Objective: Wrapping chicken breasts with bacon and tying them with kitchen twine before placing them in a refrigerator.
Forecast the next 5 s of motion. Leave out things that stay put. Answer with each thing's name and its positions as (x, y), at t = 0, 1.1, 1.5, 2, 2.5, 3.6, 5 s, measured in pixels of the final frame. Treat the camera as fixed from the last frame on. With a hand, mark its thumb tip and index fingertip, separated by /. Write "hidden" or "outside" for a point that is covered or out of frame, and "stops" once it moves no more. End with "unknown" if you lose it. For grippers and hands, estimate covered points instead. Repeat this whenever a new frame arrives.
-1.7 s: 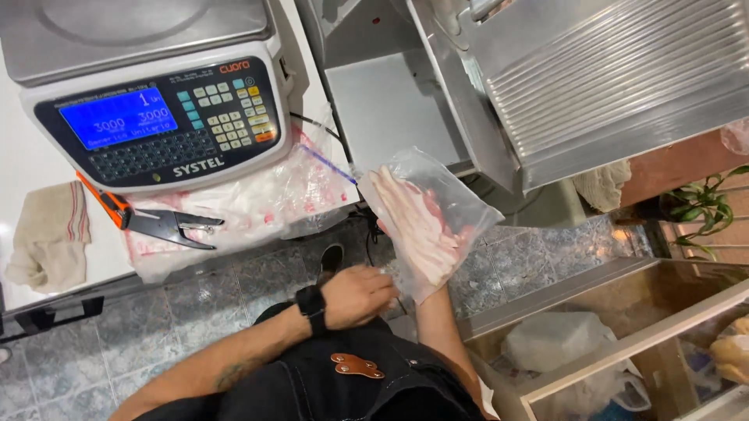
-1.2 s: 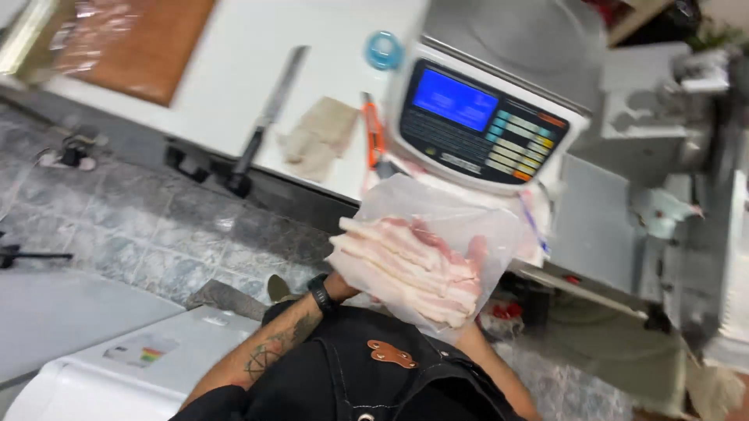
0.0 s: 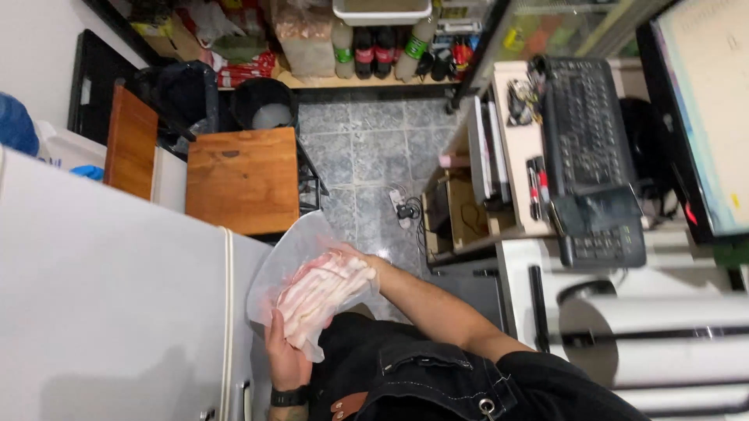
clear plastic sheet: (304, 278) outside outside outside stops
left hand: (274, 308)/(289, 285) outside outside outside outside outside outside
right hand: (318, 242)/(293, 281) outside outside outside outside outside outside

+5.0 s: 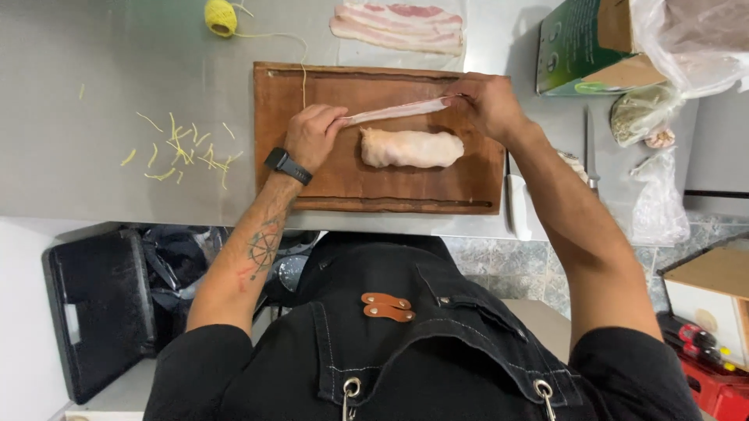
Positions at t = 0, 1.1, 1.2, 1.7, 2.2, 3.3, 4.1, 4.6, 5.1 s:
narrow bacon slice: (398, 111) (414, 117) (417, 116) (398, 74) (364, 117) (370, 125) (383, 123) (402, 129) (412, 127)
left hand: (346, 118)/(347, 112) (347, 124)/(356, 109) (347, 119)/(353, 102) (370, 86)/(377, 79) (333, 142)/(329, 135) (380, 172)/(373, 169) (374, 162)/(382, 113) (381, 169)/(399, 123) (411, 174)/(408, 126)
right hand: (447, 97)/(443, 93) (470, 105)/(465, 102) (464, 99)/(461, 97) (421, 47)/(424, 43) (400, 80)/(393, 80) (406, 107)/(401, 107) (417, 126)/(413, 122) (424, 126)/(412, 123) (423, 167)/(426, 129)

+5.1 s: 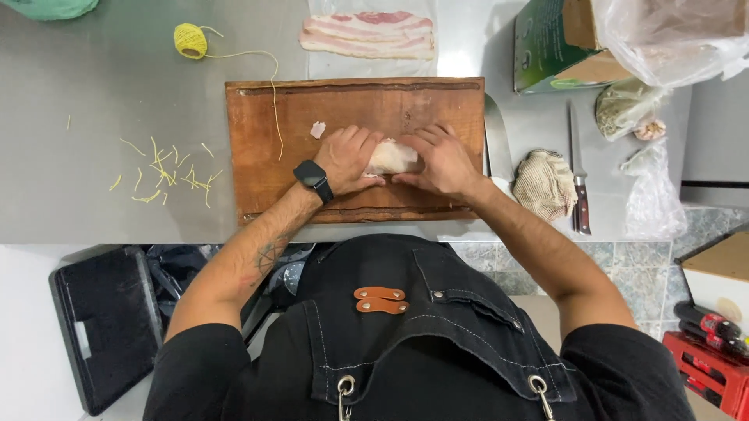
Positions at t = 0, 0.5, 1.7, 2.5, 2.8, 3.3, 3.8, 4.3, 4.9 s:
narrow bacon slice: (386, 139) (396, 137) (346, 148) (346, 148) (346, 148) (346, 148) hidden hidden hidden
wide bacon slice: (370, 27) (370, 27) (377, 28) outside outside (356, 98) (386, 160) stops
left hand: (387, 185)/(380, 138) (390, 186)/(389, 135) (385, 50)/(379, 36) outside outside (326, 91)/(300, 71) (349, 155)/(339, 147) (338, 150)/(331, 144) (336, 157)/(330, 157)
right hand: (397, 179)/(395, 141) (403, 135)/(399, 124) (424, 77)/(424, 57) (408, 83)/(416, 71) (407, 66)/(423, 81) (397, 133)/(391, 130) (420, 158)/(418, 155) (418, 145)/(420, 143) (426, 142)/(430, 140)

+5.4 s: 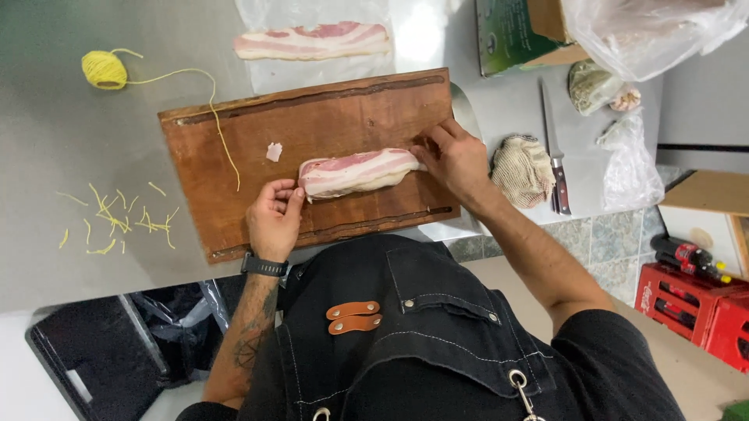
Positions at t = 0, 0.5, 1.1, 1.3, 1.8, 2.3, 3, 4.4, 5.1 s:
wide bacon slice: (357, 171) (331, 175) (317, 170) (396, 169) (388, 169) (379, 169) (368, 152) (333, 160) (328, 168)
rolled chicken breast: (359, 179) (354, 174) (355, 169) (358, 172) (373, 176) (367, 177) (362, 163) (351, 166) (355, 174)
left hand: (297, 190)/(290, 184) (395, 188)/(405, 143) (390, 178)/(392, 154) (381, 197)/(395, 152) (395, 193)/(417, 158) (362, 167)/(362, 161) (349, 165)/(348, 165) (402, 183)/(392, 148) (392, 185)/(403, 156)
right hand: (417, 149)/(423, 136) (413, 172)/(408, 153) (397, 192)/(404, 174) (391, 199)/(396, 184) (370, 228)/(378, 210) (417, 158)/(413, 141) (395, 156)/(391, 149) (403, 143)/(415, 140) (418, 165)/(415, 153)

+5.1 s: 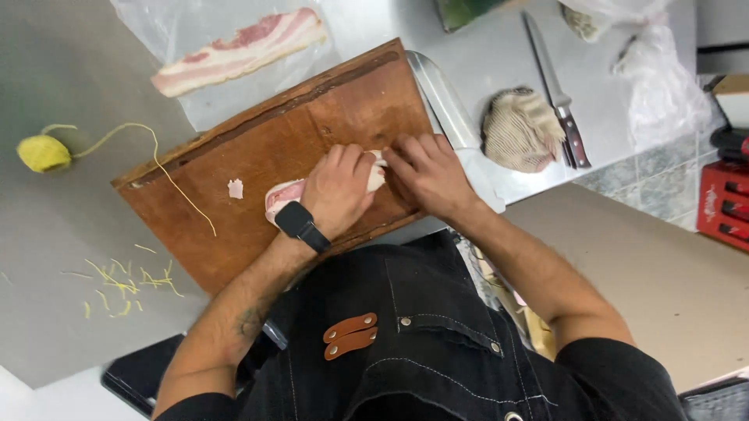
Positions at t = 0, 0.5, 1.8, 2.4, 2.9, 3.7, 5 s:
wide bacon slice: (293, 194) (284, 193) (319, 189) stops
streaky bacon slice: (240, 51) (240, 51) (240, 51) (245, 54) (213, 59) (210, 175) (291, 152)
large white-handled knife: (456, 131) (456, 131) (456, 131) (456, 131) (456, 131) (457, 134) (399, 160)
left hand: (370, 190)/(372, 157) (367, 183)/(367, 155) (346, 163)/(337, 132) (205, 87)/(191, 77) (139, 73)/(145, 74) (159, 111)/(179, 113) (259, 153)/(263, 149)
right hand: (390, 165)/(383, 152) (380, 193)/(381, 190) (410, 143)/(409, 129) (305, 71)/(282, 18) unknown

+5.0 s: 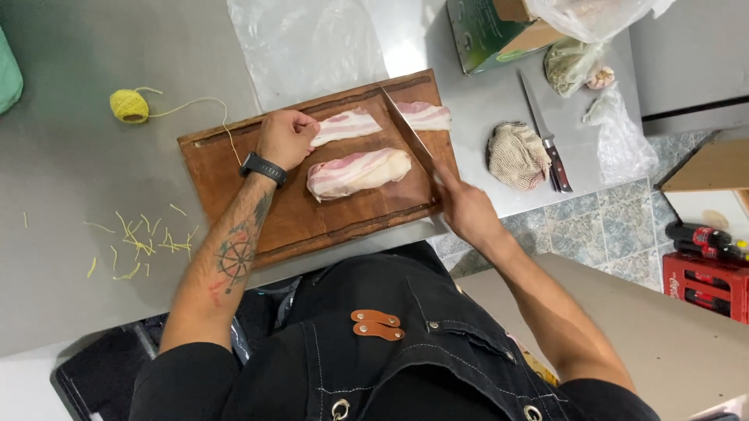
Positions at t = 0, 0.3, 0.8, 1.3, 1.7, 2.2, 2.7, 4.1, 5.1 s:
wide bacon slice: (353, 168) (353, 168) (368, 160) (382, 150) (376, 143) (360, 146) (369, 125) (343, 166) (347, 172)
rolled chicken breast: (359, 174) (359, 174) (373, 167) (372, 168) (359, 172) stops
large white-handled knife: (424, 158) (478, 155) (476, 148) stops
left hand: (316, 129)/(318, 128) (310, 136)/(304, 125) (382, 159)/(369, 166) (377, 162)/(370, 156) (365, 144)/(364, 145) (347, 151)/(346, 145) (359, 110)/(360, 115) (304, 186)/(308, 180) (308, 198)/(307, 191)
right hand: (440, 191)/(432, 158) (480, 201)/(483, 173) (476, 186)/(487, 168) (384, 149)/(389, 147) (388, 147)/(385, 145) (399, 147)/(391, 141) (392, 137)/(386, 127) (389, 157)/(375, 147) (404, 159)/(386, 142)

